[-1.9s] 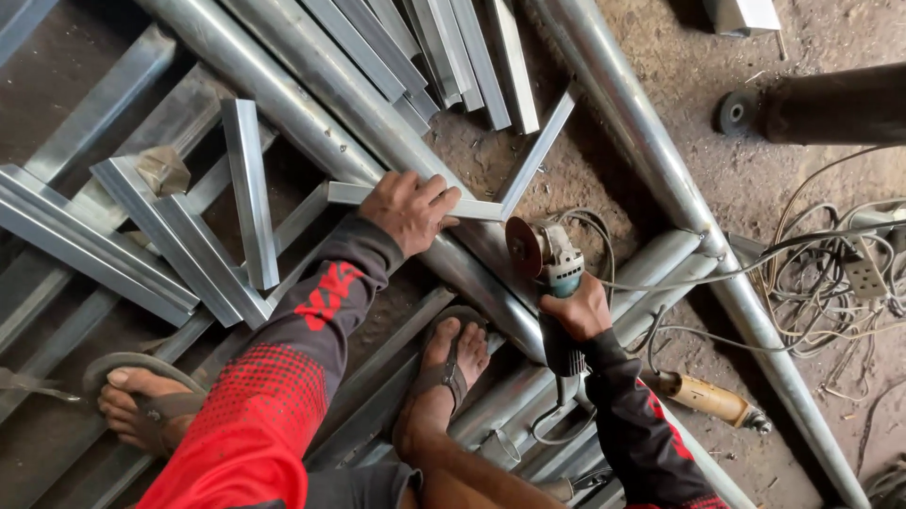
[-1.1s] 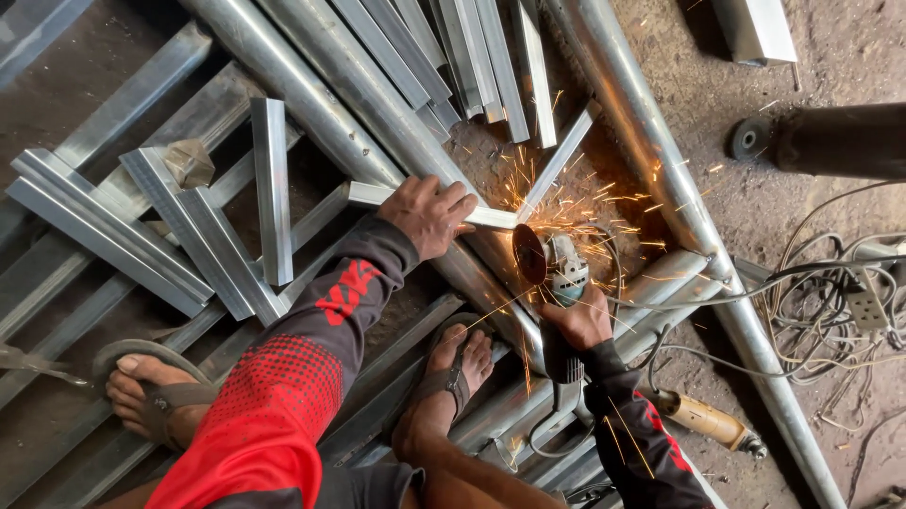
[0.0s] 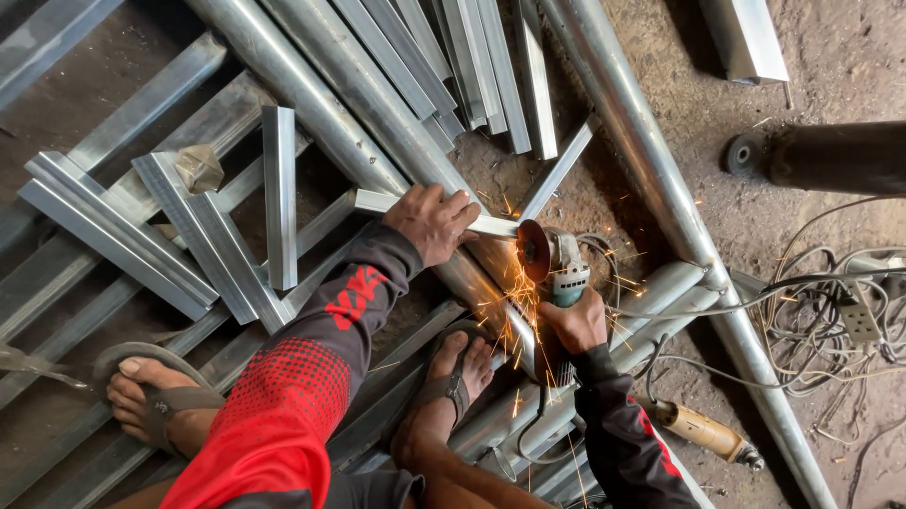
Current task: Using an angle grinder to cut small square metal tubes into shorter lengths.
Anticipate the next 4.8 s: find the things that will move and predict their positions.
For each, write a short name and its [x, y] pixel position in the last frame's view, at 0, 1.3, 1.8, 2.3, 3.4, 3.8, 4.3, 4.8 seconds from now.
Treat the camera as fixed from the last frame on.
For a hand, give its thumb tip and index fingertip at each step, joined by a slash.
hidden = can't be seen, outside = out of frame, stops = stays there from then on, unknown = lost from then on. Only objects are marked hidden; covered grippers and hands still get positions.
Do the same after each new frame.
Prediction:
teal angle grinder: [563, 296] [595, 329] [610, 318] [579, 329] [576, 329] stops
left hand: [476, 231]/[472, 210] [450, 331]/[471, 337] unknown
right hand: [532, 305]/[556, 303] [567, 338]/[576, 340] [553, 332]/[570, 336] [555, 323]/[576, 328] [554, 329]/[562, 328] [554, 334]/[552, 327] [557, 334]/[570, 328] [542, 327]/[566, 329]

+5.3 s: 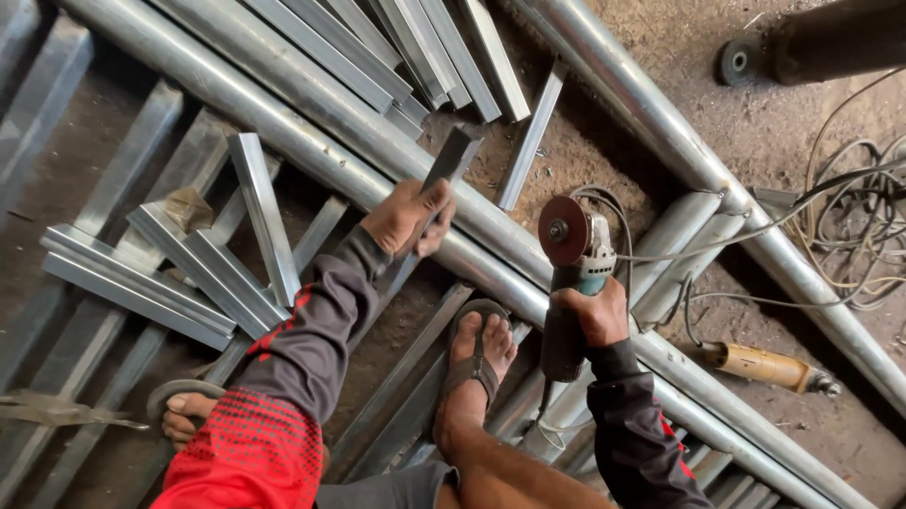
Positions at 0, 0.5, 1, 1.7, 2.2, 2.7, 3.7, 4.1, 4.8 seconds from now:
teal angle grinder: [576, 281] [577, 280] [577, 276] [565, 262] [564, 244] [569, 243] [571, 230] [569, 230] [581, 237]
short square metal tube: [412, 230] [419, 199] [410, 228] [413, 198] [411, 196] stops
left hand: [442, 171]/[447, 222] [466, 187]/[438, 172] [428, 179]/[437, 219] [454, 198]/[442, 173] [448, 184]/[434, 184] [459, 190]/[436, 182] [431, 183]/[430, 189] [431, 183]/[429, 189] [434, 193]/[434, 185]
right hand: [550, 294]/[574, 289] [547, 291]/[572, 290] [551, 288]/[576, 286] [539, 273]/[563, 267] [542, 259]/[566, 250] [542, 260]/[567, 249] [543, 247]/[566, 238] [544, 245]/[566, 233] [564, 255]/[583, 243]

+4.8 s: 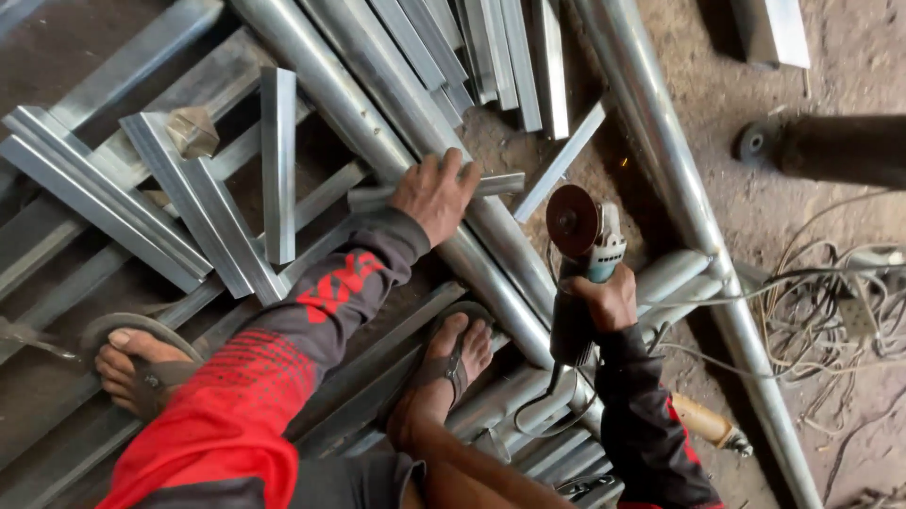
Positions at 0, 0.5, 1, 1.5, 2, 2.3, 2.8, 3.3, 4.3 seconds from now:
teal angle grinder: [586, 270] [580, 259] [578, 245] [578, 243] [580, 236] [580, 236] [587, 235] [588, 232] [588, 285]
short square metal tube: [436, 192] [454, 222] [453, 220] [451, 220] [454, 218] [454, 218] [452, 218] [453, 218] [436, 195]
left hand: [463, 190]/[467, 183] [471, 197]/[484, 173] [481, 197]/[481, 177] [480, 197]/[481, 179] [481, 196]/[482, 178] [486, 198]/[482, 178] [485, 199]/[479, 178] [476, 194]/[480, 179] [472, 217]/[478, 191]
right hand: [566, 283]/[586, 277] [549, 263]/[572, 261] [544, 251]/[568, 250] [543, 249]/[567, 248] [546, 246]/[569, 243] [548, 248]/[570, 243] [551, 242]/[573, 241] [545, 235]/[573, 237] [560, 292]/[581, 292]

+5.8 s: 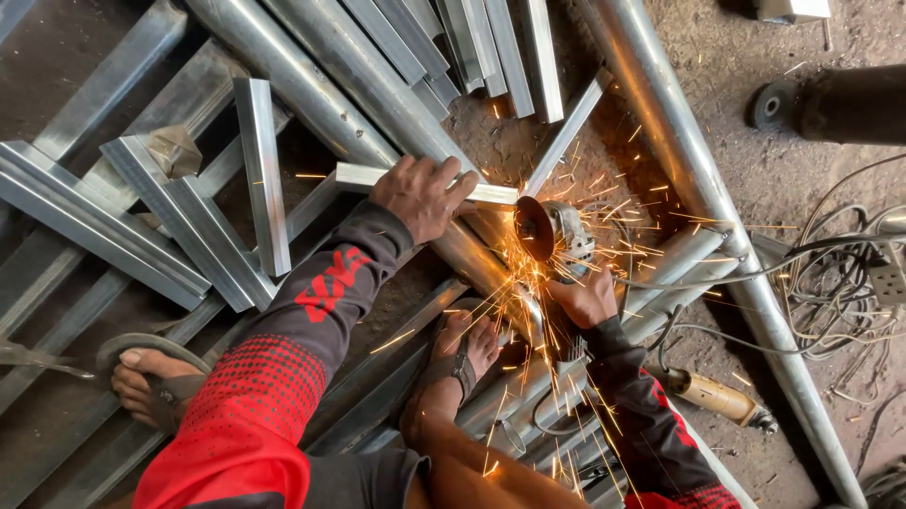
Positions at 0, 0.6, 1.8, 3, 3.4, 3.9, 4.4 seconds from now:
teal angle grinder: [568, 270] [563, 265] [584, 294] [571, 269] [574, 257] [578, 250] [579, 242]
short square metal tube: [428, 187] [427, 188] [409, 193] [419, 202] stops
left hand: [457, 197]/[470, 178] [467, 199]/[469, 178] [420, 176]/[399, 172] [456, 202]/[446, 193] [461, 201]/[451, 186] [464, 193]/[450, 185] [453, 189]/[448, 191]
right hand: [541, 291]/[559, 278] [533, 275]/[555, 274] [561, 295]/[581, 289] [545, 279]/[569, 273] [551, 268]/[574, 258] [547, 263]/[576, 247] [552, 255]/[576, 235]

